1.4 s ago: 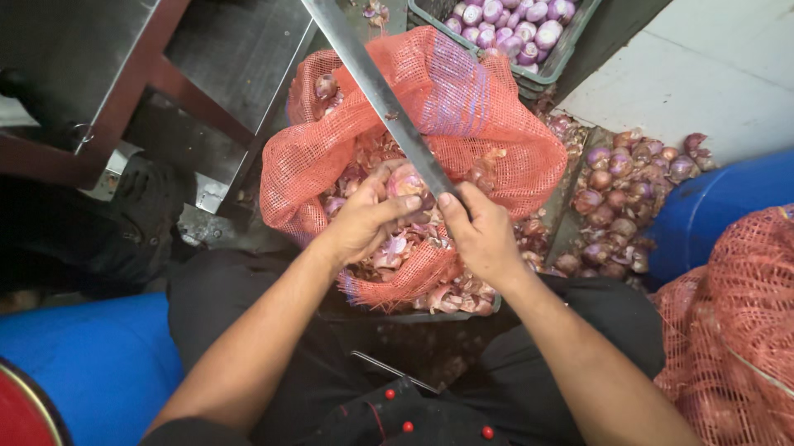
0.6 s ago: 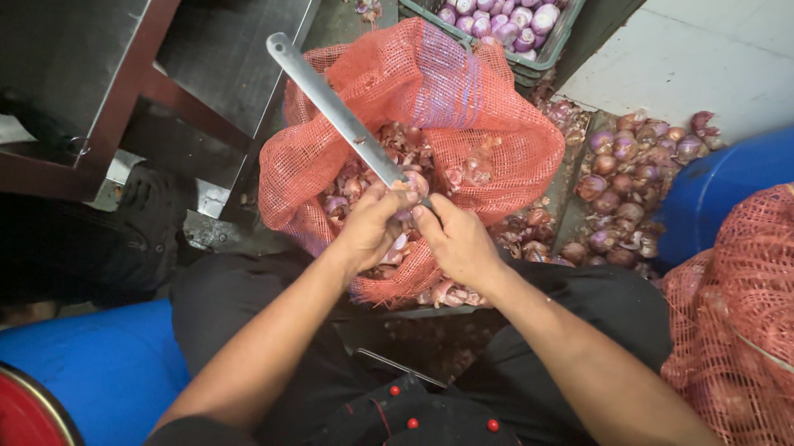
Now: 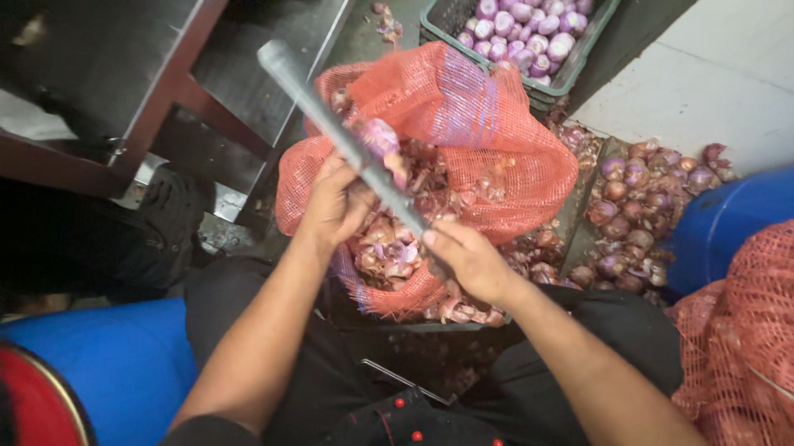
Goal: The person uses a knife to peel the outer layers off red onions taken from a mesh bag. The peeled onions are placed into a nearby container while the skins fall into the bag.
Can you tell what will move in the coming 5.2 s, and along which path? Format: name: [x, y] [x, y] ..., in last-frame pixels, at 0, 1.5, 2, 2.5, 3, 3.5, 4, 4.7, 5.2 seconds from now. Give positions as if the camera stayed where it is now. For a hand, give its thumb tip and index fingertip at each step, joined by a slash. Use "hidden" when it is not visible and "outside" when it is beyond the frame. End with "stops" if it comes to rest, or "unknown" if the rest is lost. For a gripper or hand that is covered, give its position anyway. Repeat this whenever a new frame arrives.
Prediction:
long steel knife: [360, 159] [401, 138] [382, 157] [376, 142] [365, 170] [349, 187] [436, 134] [415, 134] [392, 135]
purple-red onion: [377, 140] [398, 212] [376, 198] [391, 198] [345, 166] [414, 200] [404, 199] [411, 211] [420, 223]
left hand: [365, 158]/[370, 145] [383, 172]/[413, 178] [363, 168]/[382, 158] [366, 161]/[397, 165] [308, 133]/[338, 130] [387, 162]/[419, 174] [369, 167]/[409, 173] [388, 171]/[433, 196] [389, 182]/[441, 205]
right hand: [428, 233]/[427, 253] [445, 215]/[440, 233] [432, 229]/[433, 240] [424, 234]/[421, 239] [411, 258]/[415, 249] [402, 268]/[406, 263] [434, 230]/[448, 213] [444, 227]/[455, 211] [432, 240]/[452, 222]

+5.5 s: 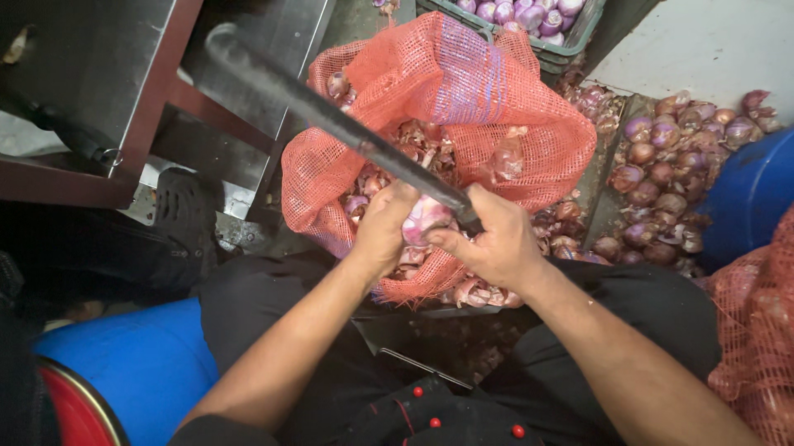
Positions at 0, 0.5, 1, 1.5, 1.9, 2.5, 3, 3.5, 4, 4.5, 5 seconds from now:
long steel knife: [370, 146] [365, 194] [363, 172] [326, 317] [400, 168] [373, 170] [353, 194] [332, 306] [361, 170] [344, 269] [402, 176]
purple-red onion: [427, 219] [426, 231] [428, 225] [422, 208] [415, 209] [429, 219] [428, 233] [428, 204] [427, 218] [428, 213] [414, 185]
left hand: [411, 181]/[433, 188] [431, 193]/[442, 206] [420, 188]/[437, 195] [400, 168]/[424, 196] [393, 162]/[419, 180] [406, 185]/[426, 187] [433, 189]/[429, 211] [406, 165]/[433, 185] [419, 181]/[424, 192] [412, 172]/[429, 189] [373, 156]/[413, 160]
right hand: [428, 238]/[461, 218] [434, 245]/[466, 228] [438, 243]/[463, 212] [421, 280]/[449, 265] [432, 255]/[465, 213] [438, 237]/[465, 209] [436, 250]/[467, 230] [434, 272]/[455, 248] [432, 239]/[475, 222] [428, 257]/[464, 240] [430, 238]/[469, 226]

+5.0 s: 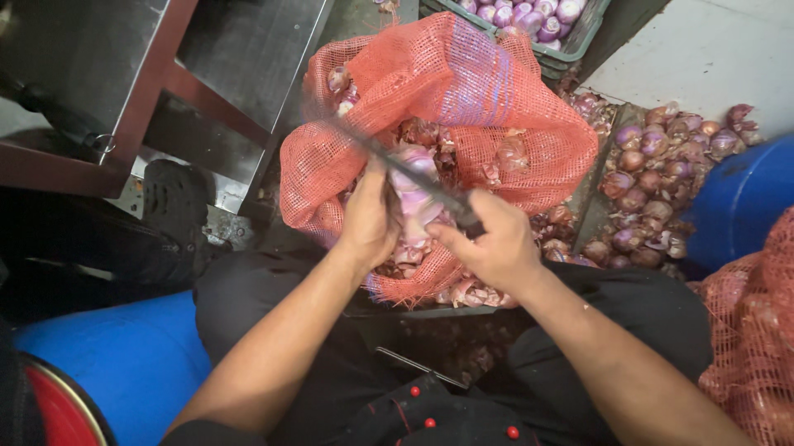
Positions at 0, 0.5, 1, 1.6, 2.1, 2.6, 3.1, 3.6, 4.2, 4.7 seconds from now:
long steel knife: [404, 170] [455, 96] [448, 108] [496, 142] [503, 127] [505, 137] [466, 121] [500, 111] [641, 87] [483, 82]
purple-red onion: [416, 180] [421, 187] [428, 195] [405, 171] [372, 149] [377, 160] [411, 169] [463, 176] [572, 119] [456, 176]
small purple onion segment: hidden hidden hidden hidden hidden [358, 151] [378, 154] [385, 166] hidden hidden
left hand: [376, 148]/[415, 154] [435, 181]/[417, 159] [409, 160]/[428, 168] [386, 156]/[419, 161] [347, 125]/[381, 133] [348, 130]/[376, 134] [369, 142]/[397, 142] [364, 149]/[398, 173] [496, 49]/[501, 17] [440, 195]/[442, 155]
right hand: [430, 233]/[469, 223] [449, 205]/[465, 190] [455, 217]/[450, 204] [486, 205]/[470, 190] [490, 206]/[486, 195] [500, 207]/[490, 188] [445, 195]/[458, 186] [467, 183]/[471, 167] [576, 126]/[586, 113] [455, 195]/[478, 161]

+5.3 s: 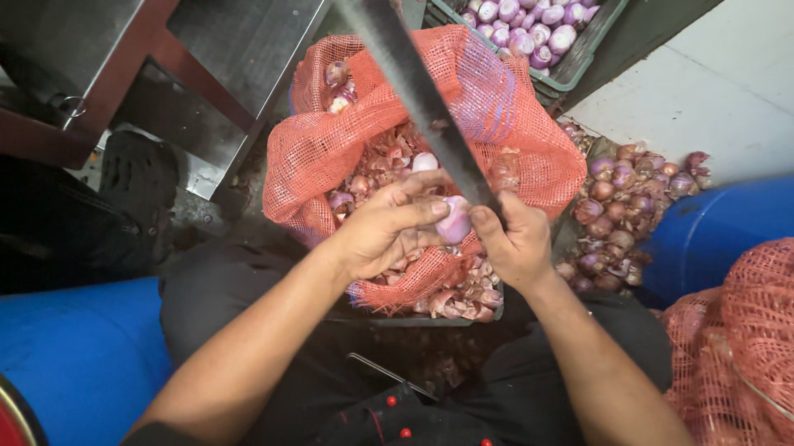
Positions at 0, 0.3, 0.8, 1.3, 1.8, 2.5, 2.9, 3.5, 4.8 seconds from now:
long steel knife: [437, 124] [372, 205] [349, 239] [479, 139] [486, 156] [520, 133] [496, 133] [516, 129] [452, 125]
purple-red onion: [453, 219] [442, 201] [407, 172] [442, 190] [452, 201] [452, 190] [448, 198] [418, 178] [446, 206]
left hand: [438, 206]/[454, 179] [425, 194]/[441, 178] [392, 166]/[404, 154] [439, 212]/[439, 163] [442, 221]/[446, 179] [445, 215]/[435, 173] [429, 214]/[422, 176] [406, 187]/[422, 151] [426, 201]/[448, 182]
right hand: [475, 210]/[484, 223] [451, 239]/[476, 240] [424, 266]/[454, 262] [463, 206]/[462, 195] [464, 218]/[463, 194] [465, 196]/[498, 189] [467, 203]/[491, 199] [481, 196]/[501, 188] [432, 233]/[470, 210]

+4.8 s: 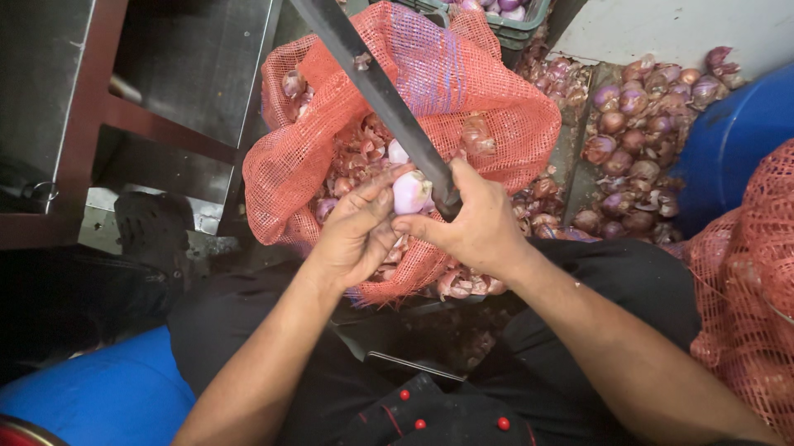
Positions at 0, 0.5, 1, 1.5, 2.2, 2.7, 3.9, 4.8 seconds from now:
long steel knife: [391, 109] [322, 145] [310, 205] [299, 323] [374, 118] [350, 124] outside outside
purple-red onion: [412, 193] [413, 192] [413, 200] [372, 168] [410, 209] [401, 198] hidden hidden
left hand: [387, 195]/[410, 168] [387, 198]/[402, 174] [398, 219]/[415, 173] [347, 169]/[374, 143] [399, 228]/[412, 184] [402, 219]/[401, 178] [395, 107]/[392, 117] [428, 117]/[415, 109]
right hand: [398, 227]/[437, 192] [400, 218]/[445, 209] [407, 239]/[443, 217] [400, 282]/[425, 255] [408, 239]/[419, 196] [415, 217]/[408, 205] [533, 85]/[556, 94] [477, 118]/[491, 125]

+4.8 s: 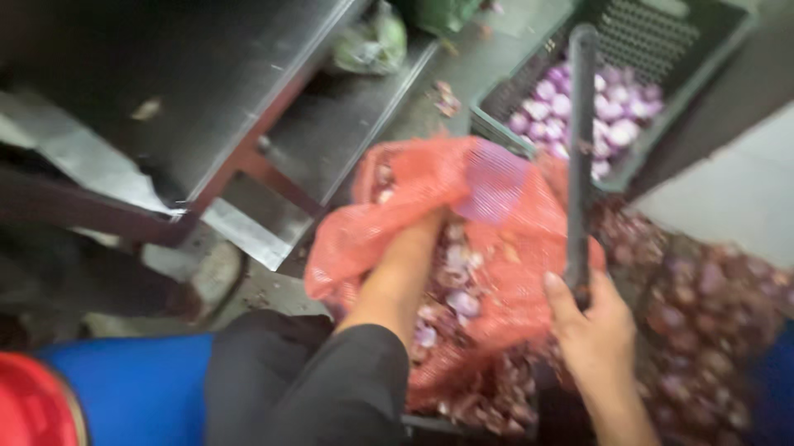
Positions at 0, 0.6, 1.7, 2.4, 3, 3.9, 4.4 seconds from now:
long steel knife: [579, 186] [564, 259] [462, 248] [447, 250] [435, 264] [431, 258] [369, 342]
brown-skinned onion: hidden hidden [435, 290] [437, 288] [454, 312] [467, 299] [455, 297]
left hand: [499, 243]/[490, 232] [488, 289]/[487, 280] [427, 292]/[435, 266] [442, 296]/[452, 263] [464, 314]/[471, 290] [465, 306]/[469, 285] [434, 292]/[457, 274]
right hand: [548, 278]/[559, 286] [547, 322]/[560, 320] [505, 316]/[501, 316] [487, 325]/[497, 327] [465, 343]/[504, 330] [466, 327]/[486, 334] [438, 368]/[476, 357]

